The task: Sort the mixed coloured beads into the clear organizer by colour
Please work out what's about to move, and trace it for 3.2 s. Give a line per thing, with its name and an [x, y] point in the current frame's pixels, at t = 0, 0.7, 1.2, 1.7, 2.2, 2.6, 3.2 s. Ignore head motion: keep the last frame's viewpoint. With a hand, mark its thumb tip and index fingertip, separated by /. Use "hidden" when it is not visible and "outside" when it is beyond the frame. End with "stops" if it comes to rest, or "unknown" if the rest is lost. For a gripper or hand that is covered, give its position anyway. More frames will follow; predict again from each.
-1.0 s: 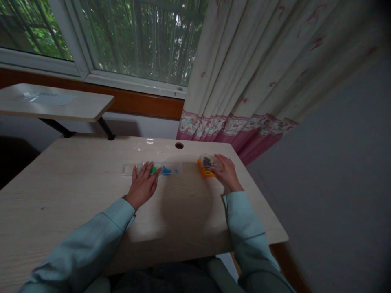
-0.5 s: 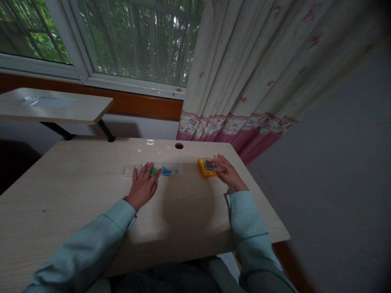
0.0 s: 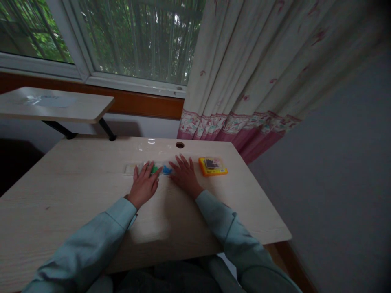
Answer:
clear box of blue beads: [170, 169] [194, 162] [215, 163] stops
clear box of green beads: [153, 169] [153, 169] [153, 169] [153, 169] [153, 169] [162, 177] [216, 156]
clear box of pale beads: [132, 169] [132, 169] [139, 171] [142, 175] [144, 176] stops
left hand: [157, 179]/[161, 168] [158, 181]/[162, 170] [146, 174]/[144, 159] [149, 180]/[147, 162] [146, 183]/[146, 163] stops
right hand: [171, 176]/[170, 164] [193, 168]/[198, 158] [216, 165]/[218, 158] [220, 165]/[215, 159] [184, 177]/[178, 169] [168, 184]/[166, 173] [222, 160]/[223, 152]

